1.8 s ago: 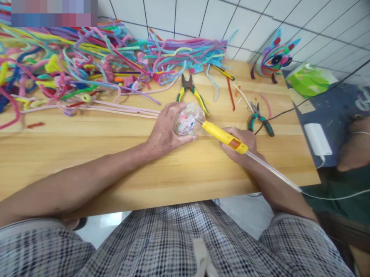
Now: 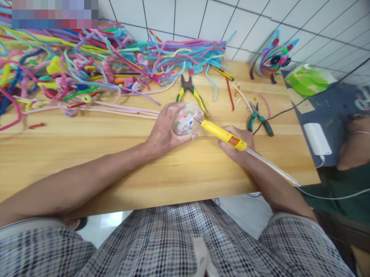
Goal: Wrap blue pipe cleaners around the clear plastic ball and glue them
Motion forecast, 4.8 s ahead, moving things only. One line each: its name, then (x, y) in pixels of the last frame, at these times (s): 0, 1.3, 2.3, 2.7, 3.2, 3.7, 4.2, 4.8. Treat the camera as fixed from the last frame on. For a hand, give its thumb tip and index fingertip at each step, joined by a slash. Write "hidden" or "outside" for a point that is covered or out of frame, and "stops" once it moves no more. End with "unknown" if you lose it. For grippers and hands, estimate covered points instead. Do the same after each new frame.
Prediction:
yellow hot glue gun: (224, 135) (225, 133) (215, 134) (213, 137) (217, 133) (216, 134) (213, 137) (213, 138)
right hand: (219, 139)/(215, 134) (220, 136)/(217, 133) (212, 137)/(209, 129) (214, 141)/(210, 128) (214, 132)/(211, 127) (212, 134)/(212, 131) (214, 142)/(210, 129) (214, 140)/(210, 131)

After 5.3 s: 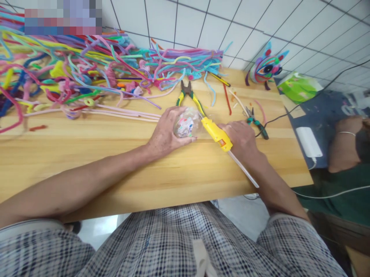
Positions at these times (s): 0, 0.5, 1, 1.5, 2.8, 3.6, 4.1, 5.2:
yellow hot glue gun: (217, 134) (216, 139) (212, 143) (211, 140) (217, 134) (213, 142) stops
right hand: (218, 133)/(214, 129) (218, 139)/(213, 132) (216, 139)/(212, 135) (216, 137)/(211, 131) (216, 132)/(213, 128) (215, 139)/(210, 133) (211, 144)/(208, 135) (214, 140)/(210, 133)

